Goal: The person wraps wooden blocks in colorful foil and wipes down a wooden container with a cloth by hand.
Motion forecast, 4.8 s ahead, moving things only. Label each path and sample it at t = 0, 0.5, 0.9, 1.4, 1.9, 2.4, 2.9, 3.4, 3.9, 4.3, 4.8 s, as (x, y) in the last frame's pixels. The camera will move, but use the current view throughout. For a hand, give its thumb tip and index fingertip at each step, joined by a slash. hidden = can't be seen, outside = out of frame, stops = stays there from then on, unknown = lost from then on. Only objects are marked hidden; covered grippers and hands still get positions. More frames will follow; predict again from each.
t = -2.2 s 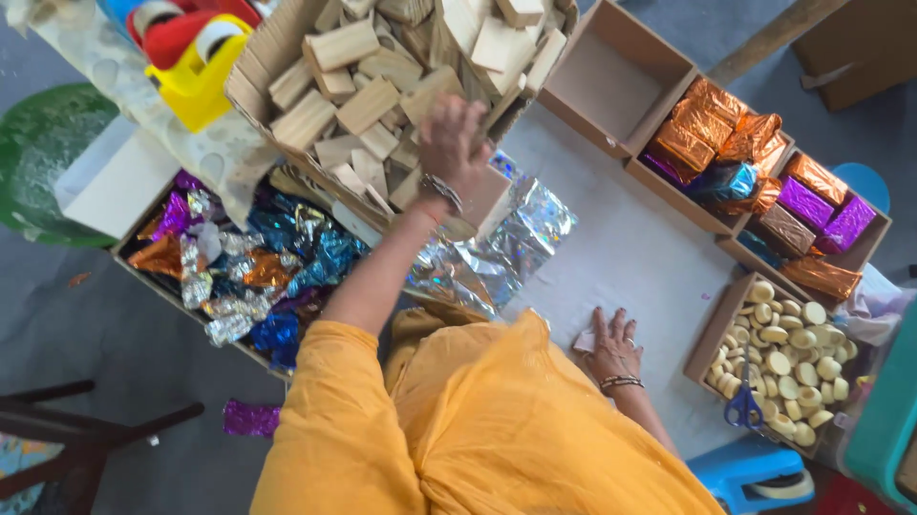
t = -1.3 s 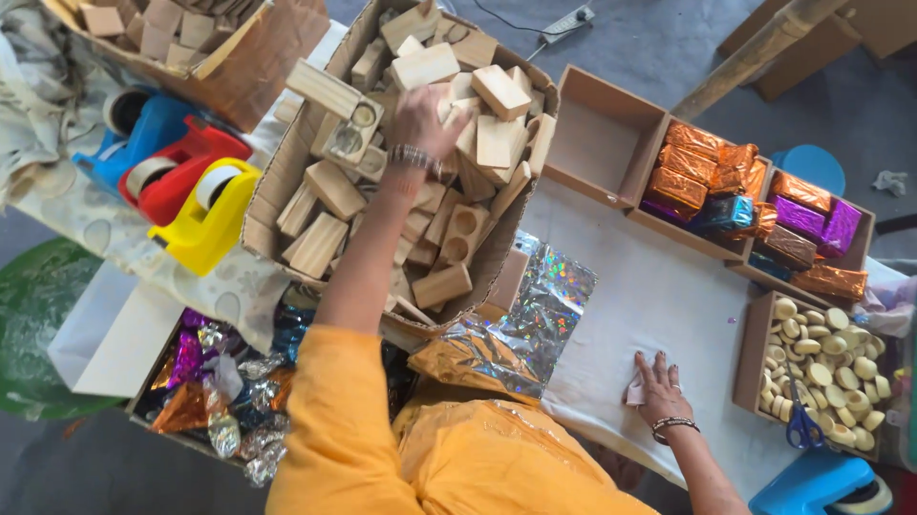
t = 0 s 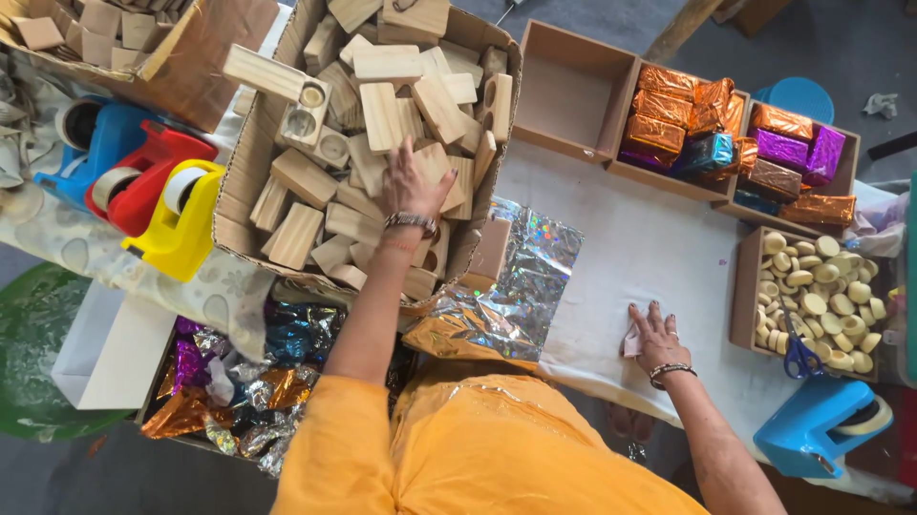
wooden container with swivel lid: (434, 172) (406, 176) (529, 215) (602, 261) (662, 315) (644, 306) (675, 308) (664, 285) (667, 272) (662, 262) (693, 290)
small white cloth: (632, 343) (632, 343) (650, 337) (690, 328) (707, 303) hidden hidden hidden hidden (709, 279) (740, 268)
left hand: (452, 175)/(404, 133) (399, 175)/(384, 144) (502, 212)/(521, 167) (588, 247)/(619, 223) (653, 281)/(683, 294) (647, 267)/(678, 273) (686, 267)/(699, 286) (676, 257)/(690, 251) (669, 241)/(691, 240) (648, 230)/(634, 227) (690, 273)/(689, 269)
right hand: (635, 355)/(631, 306) (628, 356)/(634, 314) (636, 333)/(639, 329) (668, 323)/(658, 306) (694, 297)/(693, 277) (657, 283)/(661, 247) (694, 257)/(680, 244) (692, 276)/(678, 250) (687, 271)/(683, 242) (736, 264)/(695, 251) (764, 258)/(739, 238)

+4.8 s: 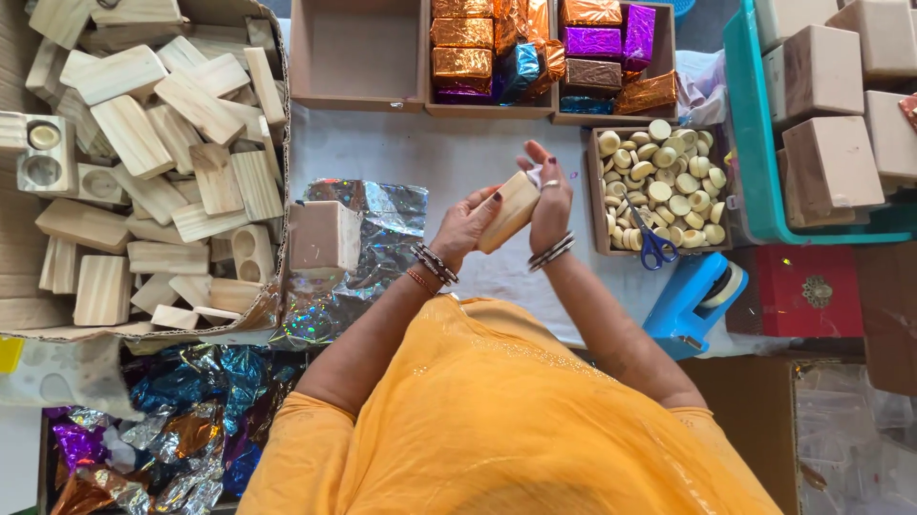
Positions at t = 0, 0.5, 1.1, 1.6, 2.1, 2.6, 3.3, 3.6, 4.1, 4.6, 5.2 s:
wooden container with swivel lid: (509, 210) (497, 182) (508, 197) (505, 218) (506, 202) (492, 224) (512, 223) (490, 205) (489, 214) (512, 223) (511, 225)
small white cloth: (534, 177) hidden hidden (530, 182) (527, 177) (526, 174) (523, 171) (504, 221) (520, 191) (529, 181) (529, 190)
left hand: (496, 197)/(504, 190) (474, 181)/(498, 176) (483, 204)/(498, 205) (493, 202)/(501, 194) (519, 206)/(500, 179) (480, 185)/(499, 175) (520, 217)/(520, 200) (476, 193)/(481, 176) (477, 190)/(487, 186) (516, 218)/(501, 200) (497, 204)/(519, 203)
right hand: (552, 161)/(533, 146) (471, 218)/(456, 197) (473, 213)/(467, 213) (546, 171)/(530, 158) (545, 159)/(525, 158) (484, 180)/(475, 157) (532, 150)/(520, 152) (521, 195)/(515, 179) (526, 179)/(509, 176) (534, 158)/(513, 158) (537, 152)/(519, 146)

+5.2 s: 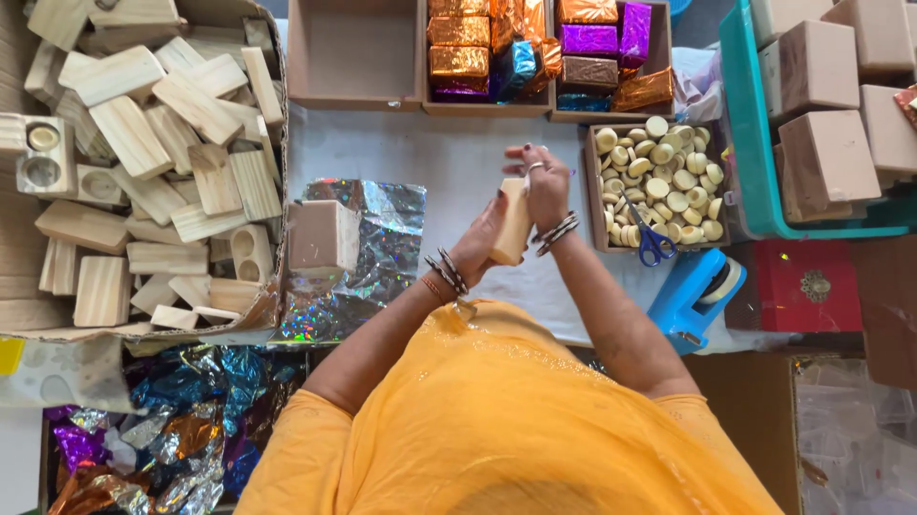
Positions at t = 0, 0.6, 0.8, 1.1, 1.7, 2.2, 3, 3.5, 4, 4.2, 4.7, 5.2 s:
wooden container with swivel lid: (512, 220) (502, 217) (490, 208) (485, 217) (494, 229) (487, 204) (477, 190) (487, 213) (509, 227) (504, 225) (519, 233) (518, 229)
small white cloth: (530, 185) (530, 194) (529, 197) (524, 193) (512, 184) (503, 176) (455, 213) (509, 205) (528, 174) (531, 194) (518, 199) (533, 194)
left hand: (498, 199)/(520, 198) (499, 196)/(517, 190) (484, 196)/(500, 187) (497, 201)/(496, 179) (494, 190)/(506, 177) (474, 181)/(458, 175) (454, 175)/(473, 163) (466, 184)/(487, 180) (507, 195)/(510, 178) (522, 247)/(510, 206) (536, 266)/(523, 216) (535, 245)/(525, 204)
right hand: (539, 147)/(520, 141) (520, 140)/(504, 150) (544, 163)/(527, 161) (491, 199)/(485, 168) (491, 183)/(474, 170) (528, 192)/(507, 185) (477, 223)/(463, 200) (520, 200)/(524, 191) (535, 142)/(516, 158) (550, 164)/(533, 160) (518, 176)/(499, 189) (524, 185)/(511, 196)

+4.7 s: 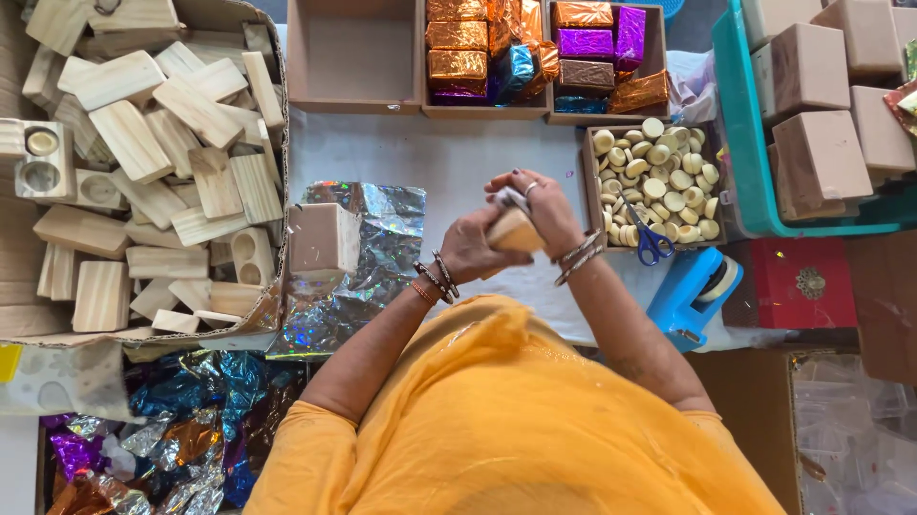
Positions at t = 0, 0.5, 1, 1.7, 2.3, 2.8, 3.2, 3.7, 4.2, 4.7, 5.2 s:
wooden container with swivel lid: (513, 232) (512, 229) (494, 239) (495, 238) (501, 203) (485, 209) (482, 204) (507, 210) (489, 191) (501, 216) (491, 216)
small white cloth: (512, 199) (526, 194) (516, 191) (501, 187) (528, 227) (528, 209) (527, 193) (527, 173) (513, 194) hidden hidden
left hand: (531, 264)/(517, 215) (530, 244)/(518, 204) (475, 190)/(499, 176) (493, 197)/(501, 184) (489, 209)/(467, 185) (483, 186)/(489, 181) (465, 184)/(482, 180) (493, 191)/(498, 180) (484, 182)/(484, 171) (487, 196)/(509, 201) (503, 223)/(506, 178)
right hand: (511, 177)/(493, 190) (518, 185)/(505, 197) (482, 187)/(478, 162) (495, 166)/(486, 185) (526, 172)/(519, 168) (491, 181)/(504, 139) (509, 185)/(503, 168) (540, 144)/(511, 153) (518, 177)/(497, 183) (504, 149)/(491, 151) (493, 178)/(481, 163)

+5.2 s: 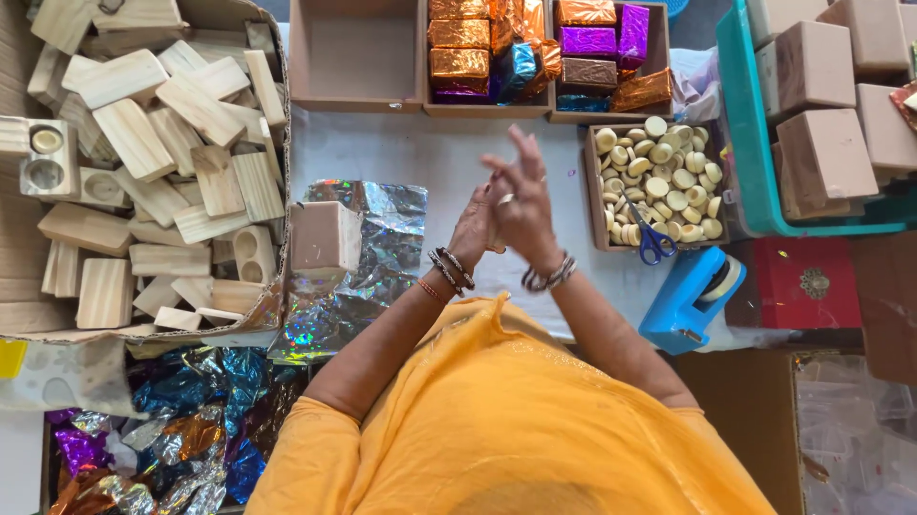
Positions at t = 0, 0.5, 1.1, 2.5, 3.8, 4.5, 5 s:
wooden container with swivel lid: (494, 217) (493, 219) (496, 209) (486, 203) (495, 209) (513, 235) (489, 215)
small white cloth: hidden hidden (549, 187) (516, 210) hidden hidden (522, 221)
left hand: (506, 224)/(509, 179) (492, 198)/(504, 181) (488, 203)/(499, 192) (473, 181)/(460, 177) (487, 200)/(510, 193) (504, 208)/(515, 200) (478, 189)/(483, 177)
right hand: (497, 179)/(484, 164) (488, 199)/(484, 175) (576, 167)/(546, 161) (538, 193)/(513, 187) (476, 219)/(469, 210) (548, 175)/(527, 165) (518, 203)/(516, 188)

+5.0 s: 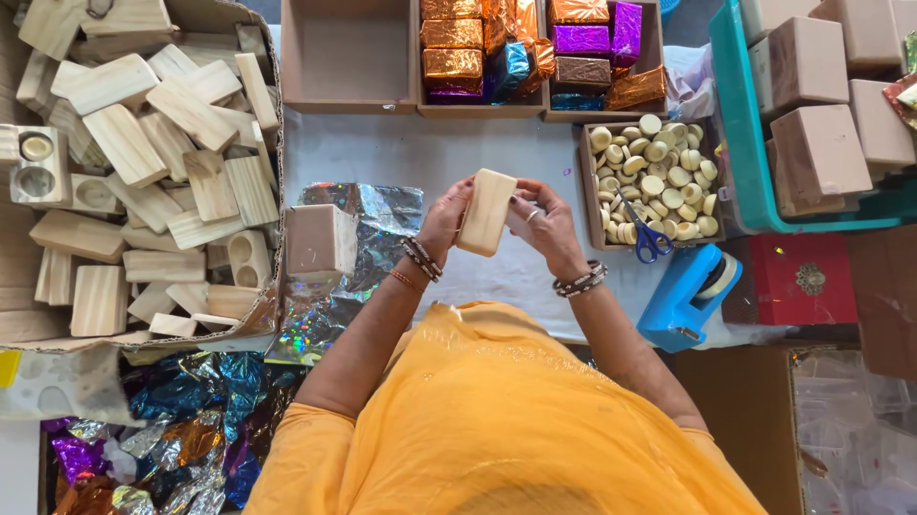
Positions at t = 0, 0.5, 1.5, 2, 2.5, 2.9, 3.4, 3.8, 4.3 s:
wooden container with swivel lid: (486, 212) (491, 207) (501, 227) (509, 243) (470, 229) (465, 227) (465, 219) (465, 216) (469, 206)
small white cloth: (519, 217) (527, 225) (550, 235) (540, 222) (520, 234) (509, 218) (486, 201) (489, 216) (475, 245)
left hand: (474, 186)/(479, 174) (467, 183)/(491, 180) (446, 191)/(509, 198) (474, 246)/(531, 217) (475, 225)/(483, 200) (464, 206)/(474, 198) (471, 201)/(475, 190) (455, 187)/(476, 183) (471, 191)/(470, 172)
right hand: (515, 199)/(513, 184) (510, 204)/(518, 182) (554, 193)/(538, 202) (533, 189)/(526, 196) (532, 237)/(536, 223) (524, 229)/(522, 219) (481, 225)/(473, 210) (487, 216)/(483, 204) (476, 239)/(471, 229)

